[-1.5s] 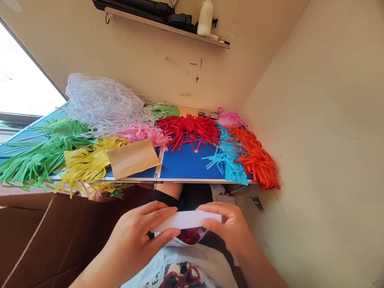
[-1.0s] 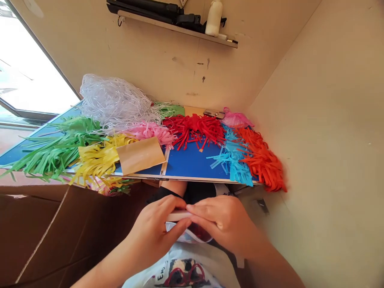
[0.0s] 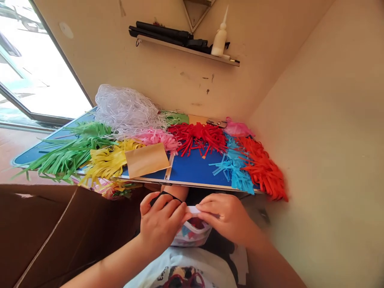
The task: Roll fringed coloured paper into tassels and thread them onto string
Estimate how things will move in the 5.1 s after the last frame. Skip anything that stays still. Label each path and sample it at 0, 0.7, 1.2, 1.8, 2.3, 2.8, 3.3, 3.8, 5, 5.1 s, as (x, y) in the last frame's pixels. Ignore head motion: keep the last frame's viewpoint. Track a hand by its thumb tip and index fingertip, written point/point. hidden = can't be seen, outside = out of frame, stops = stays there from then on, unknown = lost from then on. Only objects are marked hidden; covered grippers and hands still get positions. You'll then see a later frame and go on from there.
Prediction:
clear tassel garland packet with printed card: (192, 226) (208, 226) (211, 227) (212, 226) (203, 219) (185, 212) (184, 206) (172, 197) (186, 212) (187, 215)
brown paper sheet: (147, 159) (147, 159) (147, 159) (147, 159) (147, 159) (147, 159) (147, 163) (153, 160) (160, 154) (160, 154)
left hand: (188, 207)/(185, 205) (211, 209)/(213, 193) (212, 216)/(225, 212) (208, 225)/(222, 219) (197, 209)/(201, 205) (184, 176)/(186, 177) (183, 177)/(183, 180) (145, 155)/(125, 145) (192, 190)/(192, 179) (193, 197)/(196, 186)
right hand: (200, 211)/(195, 210) (210, 223)/(206, 211) (211, 226)/(205, 210) (208, 230)/(204, 213) (214, 209)/(214, 204) (203, 168)/(202, 168) (141, 150)/(137, 147) (154, 147)/(150, 146) (195, 191)/(206, 166) (199, 198)/(211, 173)

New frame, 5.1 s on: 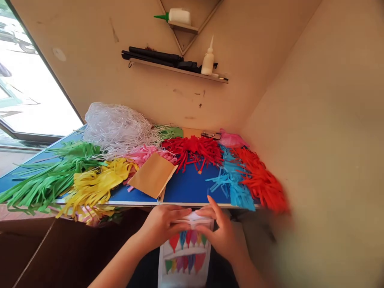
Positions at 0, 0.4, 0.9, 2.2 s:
clear tassel garland packet with printed card: (185, 250) (216, 237) (223, 235) (220, 228)
left hand: (190, 227)/(193, 212) (204, 242)/(213, 232) (210, 262)/(224, 247) (218, 261)/(225, 240)
right hand: (197, 228)/(209, 196) (253, 262)/(256, 240) (230, 253)/(229, 252) (223, 240)/(231, 239)

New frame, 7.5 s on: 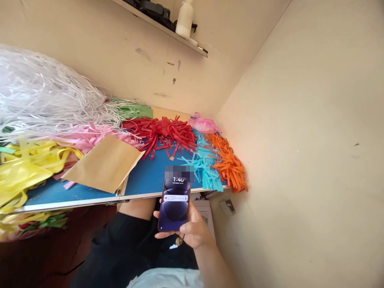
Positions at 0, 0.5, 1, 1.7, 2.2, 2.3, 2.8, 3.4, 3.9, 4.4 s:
smartphone: (175, 200) (176, 201) (163, 214) (149, 218) (149, 220) (148, 220) (146, 221) (151, 223) stops
right hand: (180, 231)/(175, 196) (180, 226)/(175, 198) (167, 218)/(159, 208) (157, 255)/(152, 214) (154, 263)/(151, 217) (156, 260)/(152, 216) (166, 245)/(168, 222) (159, 243)/(164, 216) (172, 218)/(160, 225) (170, 222)/(157, 240)

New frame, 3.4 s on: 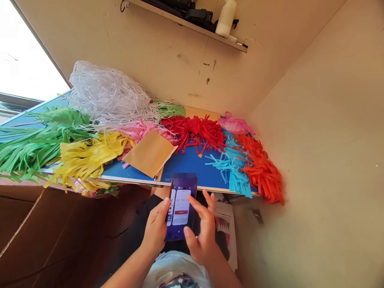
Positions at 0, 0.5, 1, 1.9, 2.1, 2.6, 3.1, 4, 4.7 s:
right hand: (188, 226)/(194, 205) (199, 209)/(188, 212) (198, 212)/(185, 224) (198, 231)/(194, 222) (203, 231)/(199, 220) (203, 227)/(202, 216) (192, 217)/(192, 207) (206, 222)/(203, 220) (208, 223)/(203, 221)

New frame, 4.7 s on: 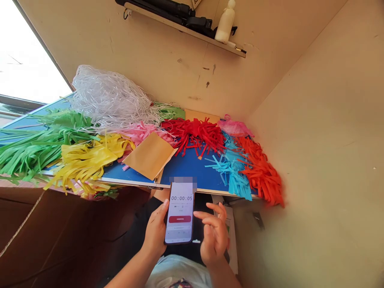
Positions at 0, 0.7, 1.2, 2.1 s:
right hand: (208, 225)/(203, 224) (207, 225)/(202, 226) (205, 230)/(200, 229) (195, 218)/(185, 216)

